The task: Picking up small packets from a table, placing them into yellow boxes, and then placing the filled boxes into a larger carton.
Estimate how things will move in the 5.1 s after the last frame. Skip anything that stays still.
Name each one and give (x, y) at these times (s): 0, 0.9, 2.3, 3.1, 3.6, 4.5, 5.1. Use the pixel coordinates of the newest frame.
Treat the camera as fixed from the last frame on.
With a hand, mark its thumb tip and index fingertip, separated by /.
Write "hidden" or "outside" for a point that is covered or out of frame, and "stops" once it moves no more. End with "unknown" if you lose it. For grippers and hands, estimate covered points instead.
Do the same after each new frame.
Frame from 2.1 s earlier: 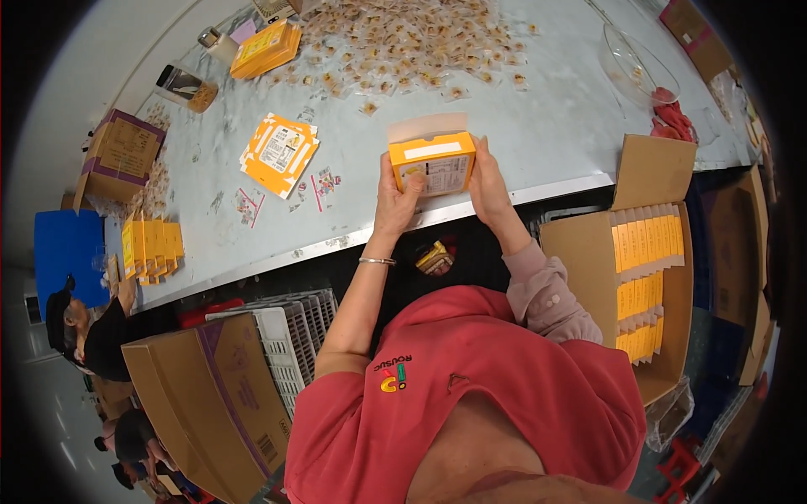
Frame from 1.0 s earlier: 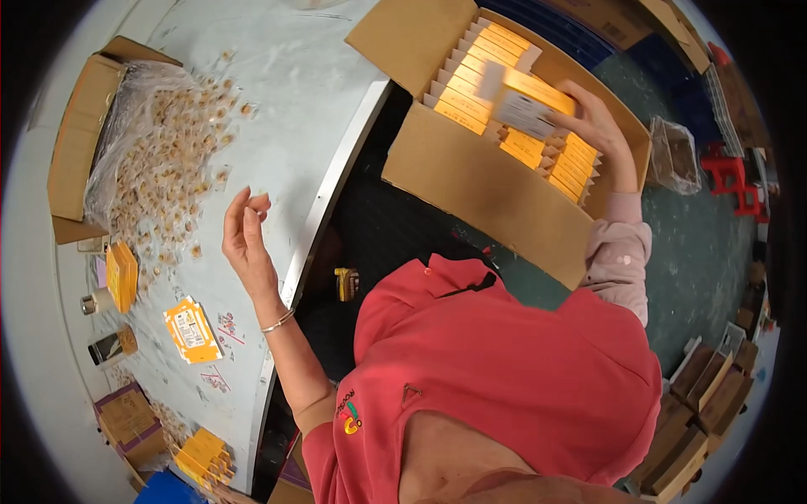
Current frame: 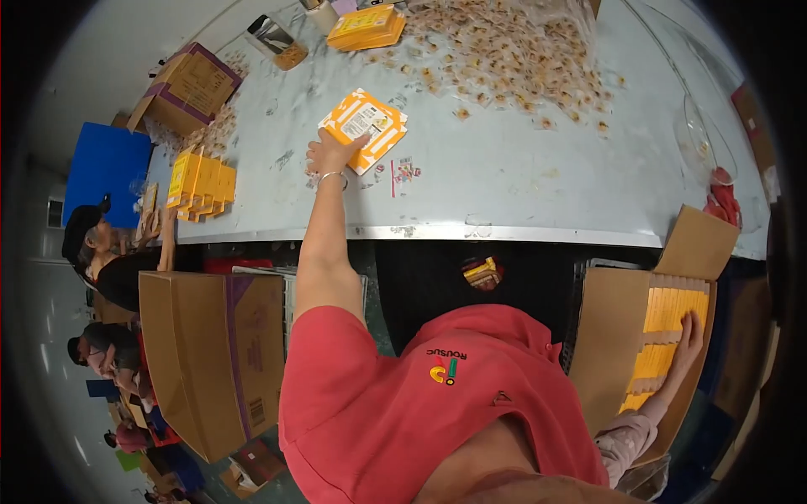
yellow printed box: (364, 129) (431, 150) (504, 179) (517, 170) (504, 172) (492, 156) (509, 163)
left hand: (365, 140)/(321, 133) (402, 117)/(401, 122) (472, 142)/(479, 128) (498, 148)/(472, 118) (507, 181)/(483, 143) (493, 170)/(460, 139) (499, 173)/(483, 151)
right hand: (685, 320)/(687, 310) (464, 139)/(453, 109) (538, 156)/(540, 135) (544, 160)/(559, 157) (534, 165)/(539, 149) (531, 132)/(531, 114) (533, 150)/(527, 144)

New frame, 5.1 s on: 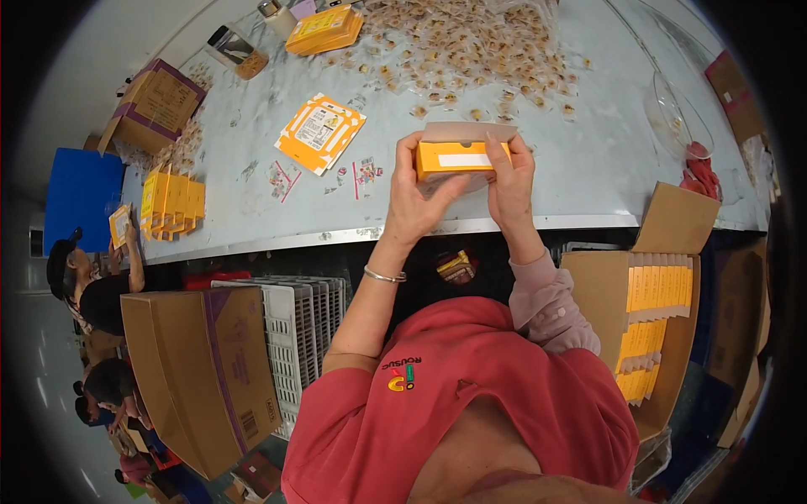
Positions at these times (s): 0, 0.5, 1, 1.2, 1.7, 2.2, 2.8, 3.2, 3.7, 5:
yellow printed box: (462, 159) (398, 171) (348, 174) (351, 172) (351, 172) (351, 172) (351, 172) (377, 167) (440, 158) (491, 166)
bunch of small clear packets: hidden hidden (493, 146) (493, 146) (490, 162) (472, 160) (473, 170) (471, 169) (482, 161) hidden
bunch of small clear packets: hidden hidden hidden hidden (548, 145) (546, 144) (555, 161) (555, 161) (555, 161) hidden
left hand: (453, 170)/(435, 149) (383, 163)/(377, 153) (319, 165)/(300, 157) (419, 142)/(405, 117) (504, 183)/(502, 156) (494, 186)/(496, 166) (432, 172)/(444, 133) (368, 198)/(389, 142) (443, 191)/(446, 136) (461, 118)/(469, 131)
right hand: (488, 142)/(482, 136) (471, 132)/(470, 116) (507, 106)/(505, 96) (512, 100)/(512, 89) (546, 143)/(544, 128) (539, 109)/(540, 98) (606, 129)/(593, 125) (484, 187)/(478, 136) (491, 159)/(488, 137) (519, 132)/(515, 125)

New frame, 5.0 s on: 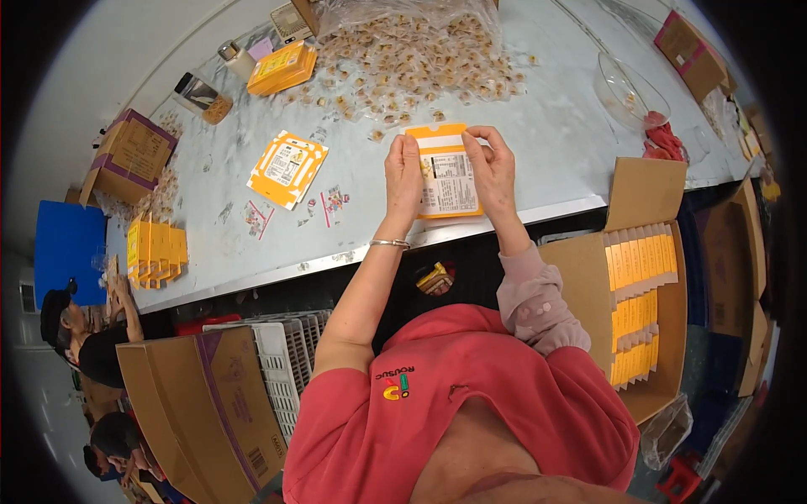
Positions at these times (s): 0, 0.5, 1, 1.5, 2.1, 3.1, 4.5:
yellow printed box: (445, 174) (447, 175) (448, 173) (452, 171) (646, 238) hidden hidden
yellow printed box: (286, 168) (286, 168) (286, 168) (286, 168) (286, 168) (286, 172) (400, 165)
left hand: (411, 135)/(422, 145) (422, 141)/(428, 150) (446, 165)/(417, 137) (451, 181)/(428, 167) (440, 146)/(430, 118) (289, 178)/(246, 179) (380, 154)/(383, 154)
right hand: (468, 138)/(465, 132) (470, 150)/(471, 146) (475, 158)/(473, 142) (519, 131)/(482, 111) (655, 258)/(662, 238) (658, 286)/(659, 270) (423, 104)/(426, 95)

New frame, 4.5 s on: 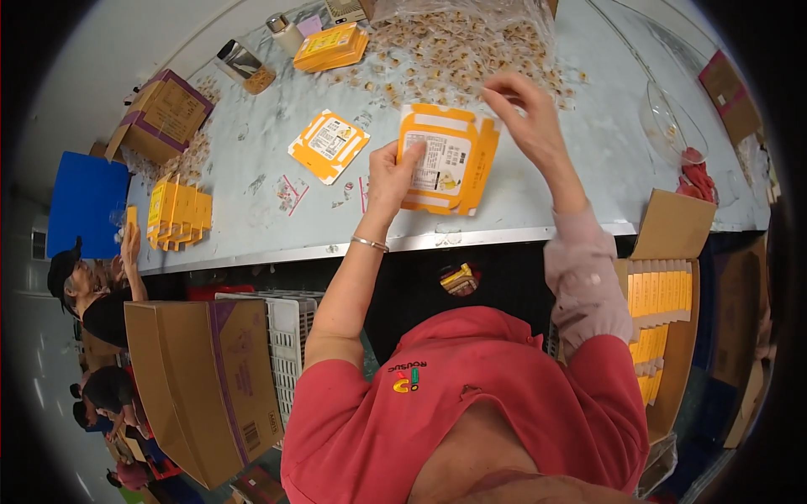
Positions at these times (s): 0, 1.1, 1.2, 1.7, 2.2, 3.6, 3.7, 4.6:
yellow printed box: (445, 161) (464, 173) (469, 172) (411, 190) (349, 190) (346, 192) (348, 191) (405, 178)
bunch of small clear packets: hidden hidden hidden hidden (492, 142) (447, 159) (447, 159) (460, 170)
left hand: (428, 148)/(430, 148) (444, 153)/(428, 140) (458, 166)/(435, 145) (391, 178)/(378, 166) (328, 174)/(303, 166) (342, 217)/(358, 165) (341, 221)/(360, 169) (416, 214)/(410, 149)
right hand: (481, 106)/(484, 97) (488, 153)/(498, 148) (497, 155)/(506, 148) (459, 126)/(450, 116) (476, 149)/(474, 132) (479, 116)/(480, 108) (476, 116)/(476, 107) (473, 189)/(472, 141)

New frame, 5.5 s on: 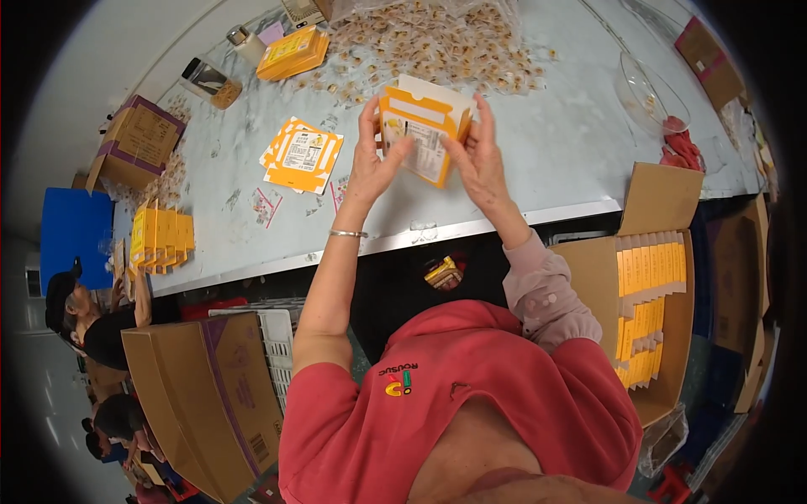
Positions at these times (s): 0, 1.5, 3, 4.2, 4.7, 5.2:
yellow printed box: (422, 132) (451, 170) (471, 180) (620, 334) hidden hidden
yellow printed box: (304, 156) (304, 156) (304, 156) (304, 156) (307, 156) (353, 142)
left hand: (421, 145)/(381, 103) (451, 189)/(421, 159) (463, 176)/(447, 149) (479, 186)/(483, 171) (292, 161)/(258, 172) (298, 131)/(301, 133)
right hand: (447, 140)/(458, 107) (484, 148)/(479, 125) (492, 158)/(498, 109) (627, 329)/(634, 326) (682, 307)/(686, 302) (481, 132)/(482, 100)

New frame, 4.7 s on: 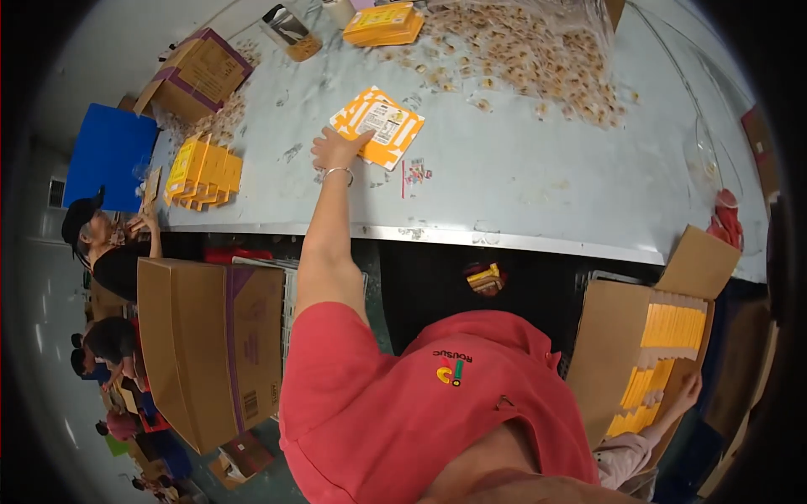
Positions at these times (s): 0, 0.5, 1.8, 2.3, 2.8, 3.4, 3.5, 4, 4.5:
yellow printed box: (382, 126) (440, 124) (515, 176) (529, 170) (530, 183) (525, 180) (526, 181) (434, 177) (370, 183)
left hand: (367, 126)/(328, 129) (388, 98)/(389, 101) (498, 162)/(495, 136) (498, 137)/(493, 110) (505, 142)/(513, 133) (521, 198)/(505, 162) (525, 198)/(509, 162) (418, 167)/(407, 157) (355, 181)/(331, 174)
right hand: (689, 375)/(694, 371) (569, 152)/(576, 122) (525, 129)/(534, 128) (572, 160)/(590, 127) (564, 157)/(561, 154) (554, 173)/(555, 158) (552, 171)/(550, 154) (512, 107)/(510, 93) (470, 124)/(466, 105)

